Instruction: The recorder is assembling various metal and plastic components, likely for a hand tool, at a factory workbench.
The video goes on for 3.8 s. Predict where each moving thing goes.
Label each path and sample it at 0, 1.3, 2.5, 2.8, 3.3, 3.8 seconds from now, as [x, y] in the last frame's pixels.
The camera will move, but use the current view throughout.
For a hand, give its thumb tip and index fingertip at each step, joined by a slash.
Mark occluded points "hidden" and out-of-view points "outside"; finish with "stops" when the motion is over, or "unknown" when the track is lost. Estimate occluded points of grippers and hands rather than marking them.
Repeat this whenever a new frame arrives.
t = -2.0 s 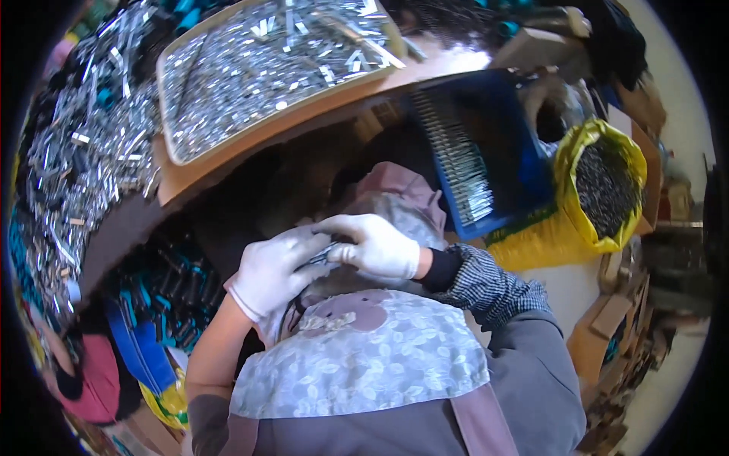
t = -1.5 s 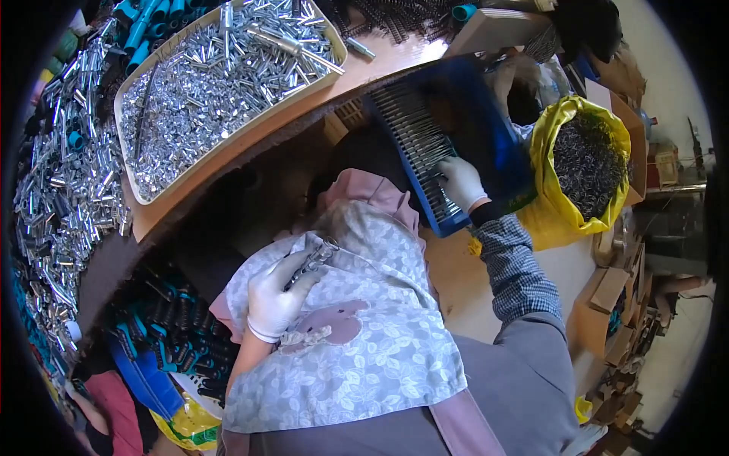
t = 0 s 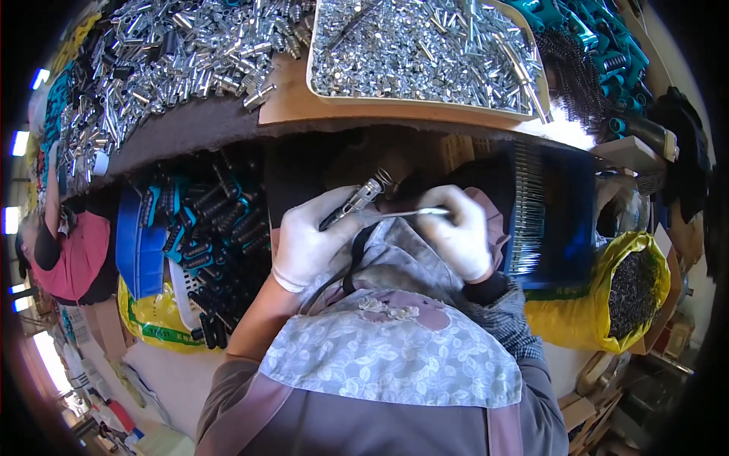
slotted steel tube assembly: [358, 201] [373, 247] [377, 229] [373, 214] stops
thin steel rod: [408, 213] [403, 238] hidden hidden hidden hidden
left hand: [354, 221]/[354, 190] [373, 263]/[382, 235] [374, 240]/[374, 219] [367, 229]/[369, 216] [369, 226]/[368, 201] [368, 228]/[368, 204]
right hand: [424, 218]/[425, 206] [403, 249]/[409, 228] [414, 201]/[388, 192] [550, 55]/[540, 47] outside outside

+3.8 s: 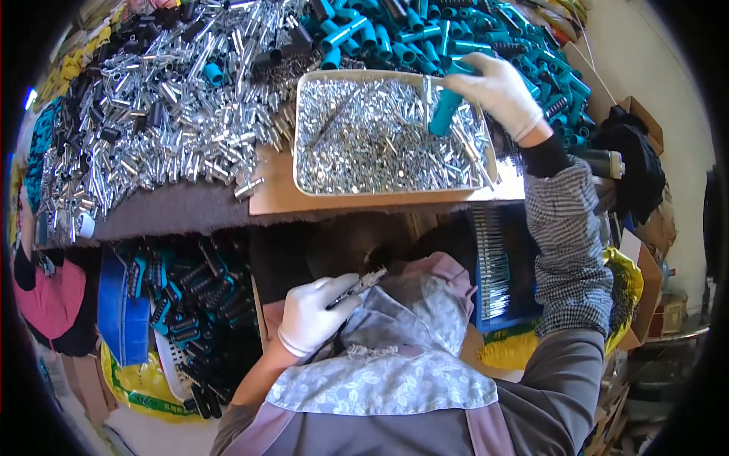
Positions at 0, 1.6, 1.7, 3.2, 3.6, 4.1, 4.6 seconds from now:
teal slotted plastic sleeve: [449, 100] [380, 333] [381, 332] [382, 287] [365, 294] [370, 291] [363, 301]
small metal pin: hidden hidden hidden [385, 217] [374, 287] [377, 283] hidden
left hand: [354, 300]/[353, 281] [378, 352]/[385, 321] [379, 350]/[385, 319] [364, 312]/[364, 283] stops
right hand: [444, 79]/[455, 69] [389, 330]/[372, 306] [389, 329]/[370, 302] [396, 209]/[394, 204] [383, 284]/[383, 275] [389, 280]/[389, 274] [378, 295]/[377, 286]

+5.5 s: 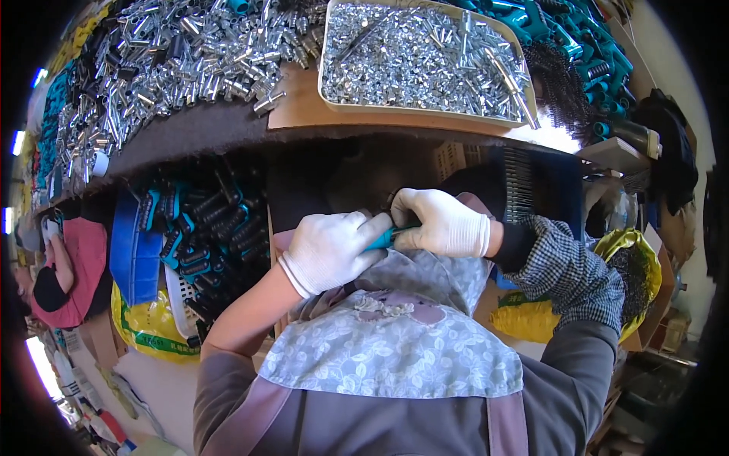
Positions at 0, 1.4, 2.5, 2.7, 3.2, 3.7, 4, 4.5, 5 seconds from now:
teal slotted plastic sleeve: [384, 238] [383, 272] [385, 255] [388, 222] [373, 215] [402, 208] [384, 192] [382, 204] [382, 224]
small metal insert: hidden hidden hidden hidden hidden hidden [425, 42] [407, 101] hidden
left hand: [378, 255]/[382, 225] [366, 292]/[387, 258] [368, 271]/[392, 239] [362, 248]/[382, 207] [357, 246]/[367, 195] [376, 237]/[386, 194] [373, 225]/[367, 180] [370, 233]/[368, 191] [365, 239]/[379, 178]
right hand: [395, 246]/[400, 224] [389, 293]/[394, 265] [388, 273]/[401, 247] [388, 249]/[395, 202] [385, 225]/[393, 212] [409, 69]/[413, 64] [412, 45]/[416, 44] [408, 84]/[406, 88] [386, 207]/[382, 197]

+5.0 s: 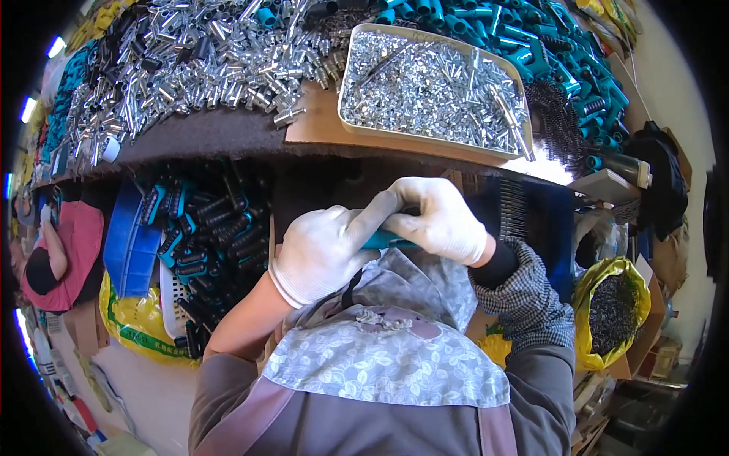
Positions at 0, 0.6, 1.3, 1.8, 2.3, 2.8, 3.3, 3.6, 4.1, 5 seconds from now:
slotted steel tube assembly: hidden hidden hidden hidden hidden hidden [300, 240] [303, 233] [347, 276] hidden
teal slotted plastic sleeve: [385, 238] [385, 234] [391, 223] [380, 202] [376, 189] [377, 194] [307, 177] [318, 173] [386, 219] [396, 251]
small metal insert: hidden hidden [397, 223] [381, 202] [374, 189] hidden hidden hidden hidden hidden
small metal catch: hidden hidden hidden [437, 95] [372, 210] hidden hidden hidden hidden hidden
black grip sleeve: hidden hidden hidden hidden hidden hidden [353, 6] outside [430, 161] [420, 243]
left hand: [367, 253]/[386, 195] [366, 249]/[385, 190] [375, 249]/[377, 214] [365, 232]/[362, 198] [363, 222]/[362, 190] [357, 220]/[370, 192] [283, 191]/[318, 178] [299, 185]/[324, 171] [369, 227]/[387, 217] [414, 267]/[419, 231]
right hand: [390, 223]/[386, 214] [389, 254]/[387, 228] [416, 125]/[417, 117] [435, 98]/[440, 95] [375, 211]/[389, 201] [364, 202]/[374, 180] [362, 6]/[361, 3] outside [434, 170]/[436, 134] [539, 155]/[539, 152]

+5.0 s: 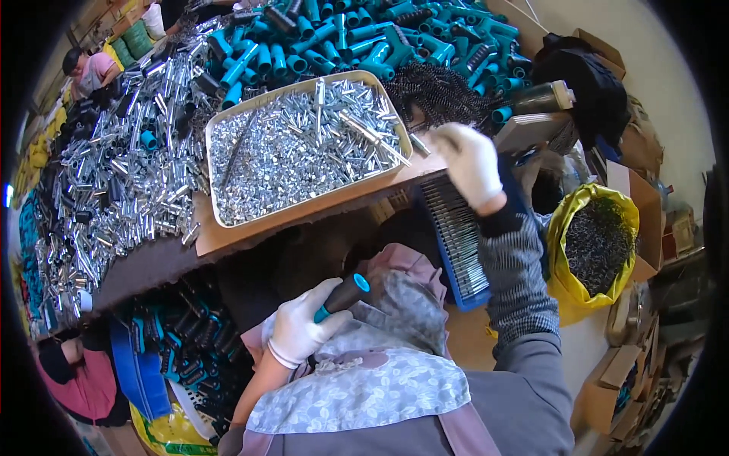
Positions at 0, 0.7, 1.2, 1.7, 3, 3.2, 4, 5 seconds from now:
teal slotted plastic sleeve: [325, 311] [315, 309] [307, 303] [311, 304] [284, 299] [288, 306] [276, 332] [269, 320]
black grip sleeve: [344, 294] [335, 287] [327, 280] [338, 283] [302, 273] [308, 280] [299, 313] [285, 303]
black coil spring: hidden [429, 103] [435, 107] hidden [325, 240] [331, 248] hidden hidden
teal pistol-grip handle: hidden hidden hidden hidden [392, 41] [384, 117] [349, 264] [335, 277]
left hand: [349, 317]/[338, 284] [343, 311]/[328, 275] [335, 303]/[318, 268] [340, 313]/[325, 268] [314, 300]/[292, 259] [319, 308]/[295, 265] [310, 347]/[293, 295] [286, 332]/[277, 307]
right hand: [430, 148]/[429, 145] [423, 112]/[432, 105] [433, 105]/[436, 103] [325, 264]/[338, 253] [400, 47]/[393, 46] [365, 149]/[359, 131] [361, 302]/[352, 243] [371, 254]/[330, 238]

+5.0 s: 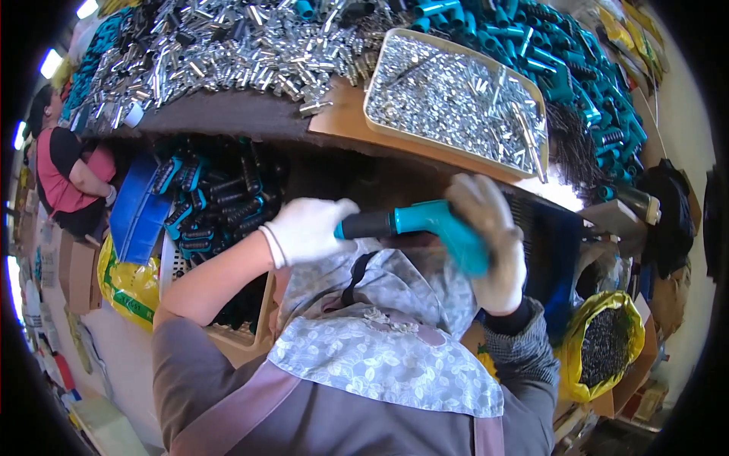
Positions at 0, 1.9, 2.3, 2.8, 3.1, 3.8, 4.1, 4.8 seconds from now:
slotted steel tube assembly: hidden hidden [367, 199] [358, 209] [368, 217] [374, 242] [368, 242] [375, 241]
teal slotted plastic sleeve: [341, 230] [374, 224] [383, 226] [381, 230] [392, 236] [402, 254] stops
black grip sleeve: [368, 225] [392, 259] hidden hidden hidden hidden hidden hidden
teal pistol-grip handle: [447, 228] [419, 290] [416, 288] [456, 254] [474, 255] [458, 260] [463, 261] [476, 257]
stepped steel nozzle: [316, 107] [316, 107] [297, 108] [326, 183] [335, 194] [348, 228] [335, 225] [340, 225]
left hand: [351, 251]/[356, 224] [362, 207]/[371, 186] [299, 112]/[297, 103] [331, 186]/[326, 176] [339, 201]/[330, 186] [346, 241]/[352, 224] [340, 238]/[341, 217] [355, 239]/[349, 223]
right hand: [506, 226]/[469, 192] [378, 234]/[369, 231] [374, 237]/[370, 205] [367, 240]/[371, 198] [379, 245]/[384, 206] [377, 262]/[375, 243] [374, 261]/[375, 241] [377, 256]/[385, 237]

